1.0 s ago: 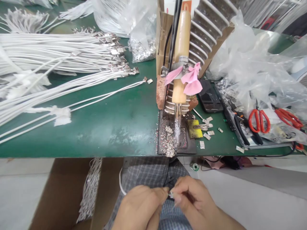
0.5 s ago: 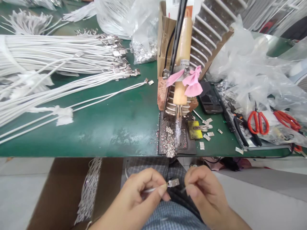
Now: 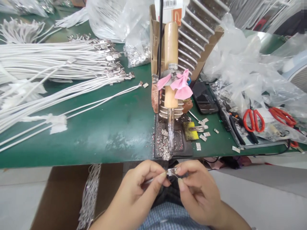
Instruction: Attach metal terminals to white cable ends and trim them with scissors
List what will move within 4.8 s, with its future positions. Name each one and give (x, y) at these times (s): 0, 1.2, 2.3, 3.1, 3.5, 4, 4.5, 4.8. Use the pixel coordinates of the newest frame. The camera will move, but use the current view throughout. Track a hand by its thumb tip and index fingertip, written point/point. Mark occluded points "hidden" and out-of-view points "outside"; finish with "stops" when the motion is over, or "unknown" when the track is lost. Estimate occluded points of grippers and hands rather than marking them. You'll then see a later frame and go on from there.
white cable: (146, 181) (148, 167) (148, 169) (148, 168) (149, 167) (149, 169) (149, 174) (150, 188)
small metal terminal: (172, 171) (176, 155) (176, 157) (176, 156) (176, 156) (175, 158) (173, 164) (175, 178)
thin solder wire: (177, 177) (176, 162) (176, 164) (176, 163) (176, 162) (174, 165) (174, 173) (182, 168)
left hand: (164, 175)/(166, 183) (165, 160)/(167, 169) (165, 161)/(166, 171) (166, 160)/(168, 170) (165, 160)/(167, 169) (163, 163)/(167, 171) (163, 169)/(166, 178) (164, 182)/(167, 191)
right hand: (184, 182)/(185, 187) (182, 169)/(183, 173) (181, 171)/(182, 175) (182, 169)/(184, 174) (182, 169)/(185, 174) (181, 173)/(181, 175) (182, 180)/(182, 184) (189, 175)/(189, 178)

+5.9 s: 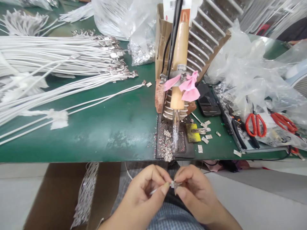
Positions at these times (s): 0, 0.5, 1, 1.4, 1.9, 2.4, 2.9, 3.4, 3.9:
white cable: (152, 192) (154, 177) (161, 163) (161, 163) (161, 165) (155, 174) (156, 174) (155, 174) (155, 176)
small metal terminal: (175, 185) (176, 165) (178, 158) (178, 159) (178, 160) (177, 161) (177, 159) (177, 159) (175, 162)
left hand: (167, 181)/(162, 192) (169, 164)/(165, 175) (170, 158)/(166, 166) (171, 160)/(168, 167) (169, 161)/(167, 168) (168, 162)/(167, 171) (169, 162)/(168, 170) (169, 163)/(167, 171) (168, 165)/(166, 174)
right hand: (179, 190)/(177, 185) (184, 176)/(185, 178) (183, 172)/(185, 173) (183, 172)/(185, 173) (183, 173)/(185, 175) (183, 172)/(184, 173) (182, 170)/(184, 172) (181, 169)/(183, 171) (181, 173)/(182, 175)

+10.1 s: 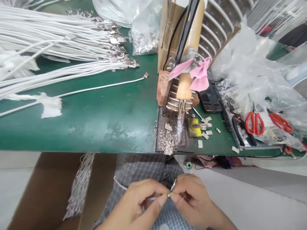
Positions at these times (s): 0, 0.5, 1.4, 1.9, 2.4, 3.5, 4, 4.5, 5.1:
white cable: (134, 194) (137, 196) (138, 196) (139, 197) (146, 198) (150, 194) (152, 168) (154, 155) (155, 152)
small metal terminal: (174, 185) (172, 181) (174, 184) (175, 190) (173, 190) (172, 189) (173, 161) (179, 151) (181, 149)
thin solder wire: (187, 203) (183, 208) (181, 199) hidden hidden hidden (175, 169) (178, 156) hidden
left hand: (164, 197)/(170, 203) (171, 197)/(170, 200) (165, 203)/(171, 207) (169, 205)/(165, 214) (162, 194)/(163, 202) (154, 196)/(155, 202) (160, 169)/(160, 174) (165, 157)/(166, 159) (167, 156)/(167, 158)
right hand: (173, 196)/(177, 201) (177, 195)/(176, 200) (174, 200)/(176, 200) (183, 192)/(180, 200) (175, 191)/(173, 191) (175, 203)/(169, 182) (181, 174)/(181, 176) (182, 160)/(184, 163) (182, 158)/(185, 161)

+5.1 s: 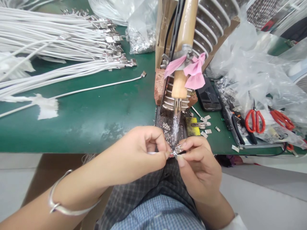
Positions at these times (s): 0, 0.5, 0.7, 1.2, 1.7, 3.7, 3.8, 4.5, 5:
white cable: (151, 153) (151, 153) (150, 155) (149, 158) (146, 163) hidden (141, 197) (124, 184) (124, 181)
small metal terminal: (178, 149) (178, 150) (176, 151) (174, 155) (172, 160) hidden (167, 180) (166, 178) (161, 174)
red-handled scissors: (255, 118) (255, 118) (255, 118) (255, 118) (255, 118) (191, 195) (183, 195) (181, 193) (165, 205)
left hand: (164, 157)/(164, 159) (163, 157)/(164, 159) (161, 157)/(163, 160) (160, 162)/(162, 163) (162, 165)/(158, 168) unknown
right hand: (179, 159)/(182, 161) (179, 158)/(182, 161) (178, 161)/(181, 163) (178, 165)/(180, 169) (177, 167)/(180, 171) (193, 205)/(191, 195) (186, 203)/(184, 193) (182, 192)/(180, 190) (158, 208)/(161, 204)

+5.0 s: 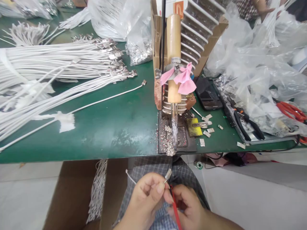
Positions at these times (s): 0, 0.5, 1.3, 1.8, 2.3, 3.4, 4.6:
white cable: (135, 183) (136, 186) (134, 188) (138, 186) (142, 184) (142, 190) (134, 191)
small metal terminal: (168, 174) (163, 176) (165, 180) (168, 178) (170, 176) (167, 187) (164, 182)
red-handled scissors: (175, 204) (177, 204) (260, 117) (250, 112) hidden (183, 200) (179, 199)
left hand: (164, 184)/(165, 191) (166, 185)/(167, 190) (168, 191)/(162, 200) unknown
right hand: (170, 209)/(171, 204) (171, 210)/(172, 204) (253, 125)/(258, 119) (257, 114)/(258, 115) unknown

